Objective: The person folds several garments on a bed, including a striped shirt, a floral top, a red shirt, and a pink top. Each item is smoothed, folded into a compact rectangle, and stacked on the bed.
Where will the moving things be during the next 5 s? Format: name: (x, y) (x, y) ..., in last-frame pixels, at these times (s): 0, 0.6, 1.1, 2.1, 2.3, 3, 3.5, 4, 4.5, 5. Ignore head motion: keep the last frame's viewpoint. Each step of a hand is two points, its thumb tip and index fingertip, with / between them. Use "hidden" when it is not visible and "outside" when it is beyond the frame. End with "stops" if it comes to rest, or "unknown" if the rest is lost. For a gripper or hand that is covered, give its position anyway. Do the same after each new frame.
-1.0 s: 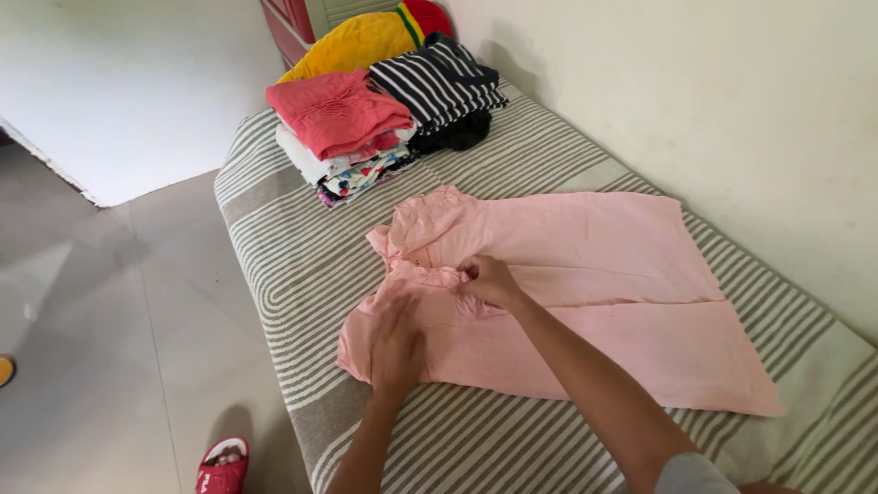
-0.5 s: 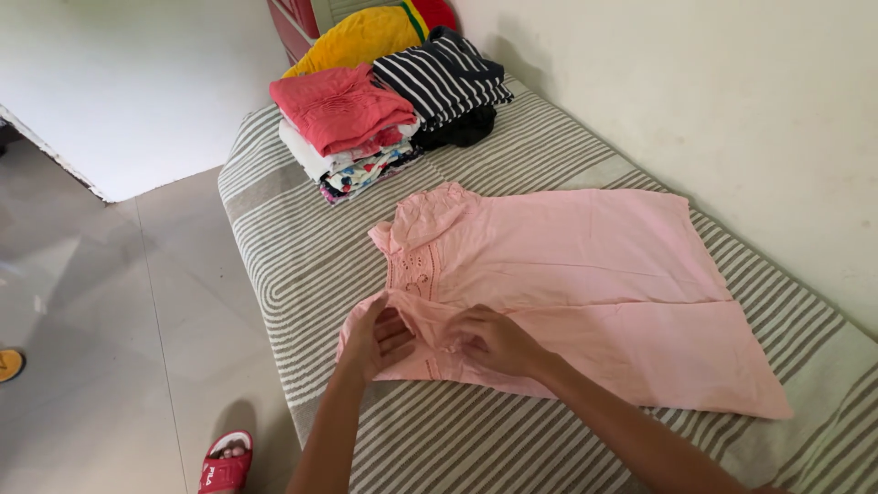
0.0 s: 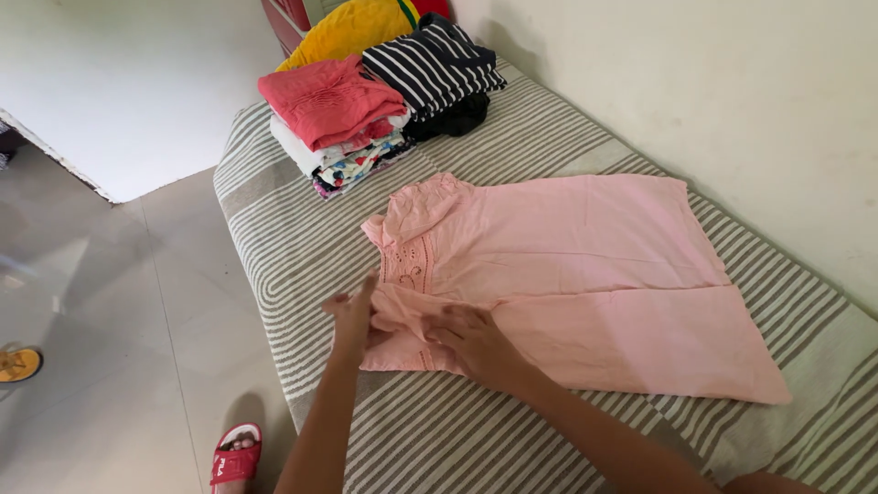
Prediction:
light pink top: (565, 285) (562, 304) (535, 303) (524, 329) (520, 325) (529, 333) (528, 332) (489, 324) (456, 322) (465, 324)
left hand: (375, 281)/(340, 296) (375, 267)/(357, 243) (400, 210)/(385, 205) (341, 322)/(348, 309) (339, 342)/(347, 329) (367, 299)/(354, 280) (450, 329)/(437, 299) (510, 301)/(538, 295) (475, 314)/(471, 292) (419, 331)/(411, 293)
right hand: (443, 355)/(428, 335) (570, 254)/(567, 227) (663, 192)/(662, 191) (749, 330)/(744, 320) (744, 347)/(737, 336) (679, 318)/(676, 293) (697, 337)/(719, 350) (610, 317)/(599, 278) (603, 322)/(600, 298) (563, 344)/(562, 291)

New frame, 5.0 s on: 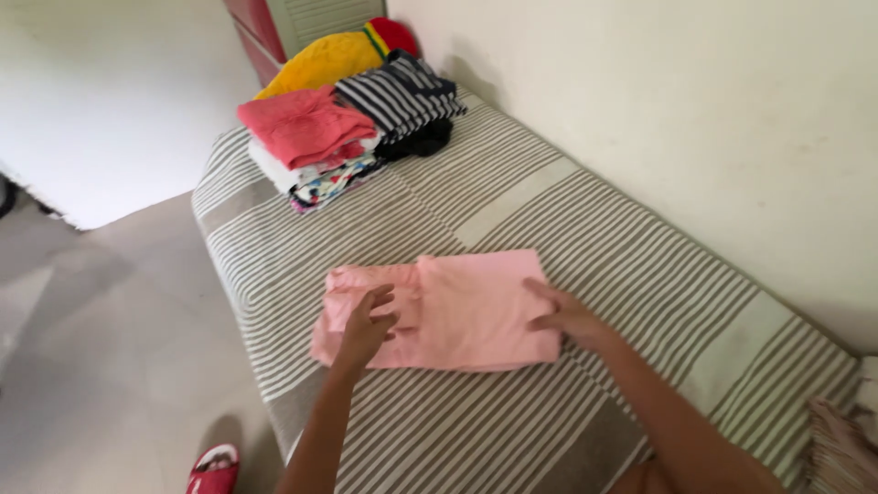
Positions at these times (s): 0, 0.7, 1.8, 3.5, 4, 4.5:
light pink top: (439, 313) (456, 311) (437, 319) (338, 152) (319, 126) (312, 129)
left hand: (395, 320)/(387, 287) (422, 309)/(422, 277) (433, 316)/(414, 288) (319, 142)/(322, 136) (290, 122)/(296, 126) (308, 163)/(277, 158)
right hand: (528, 325)/(526, 279) (494, 311)/(483, 255) (462, 309)/(494, 284) (521, 328)/(523, 308) unknown

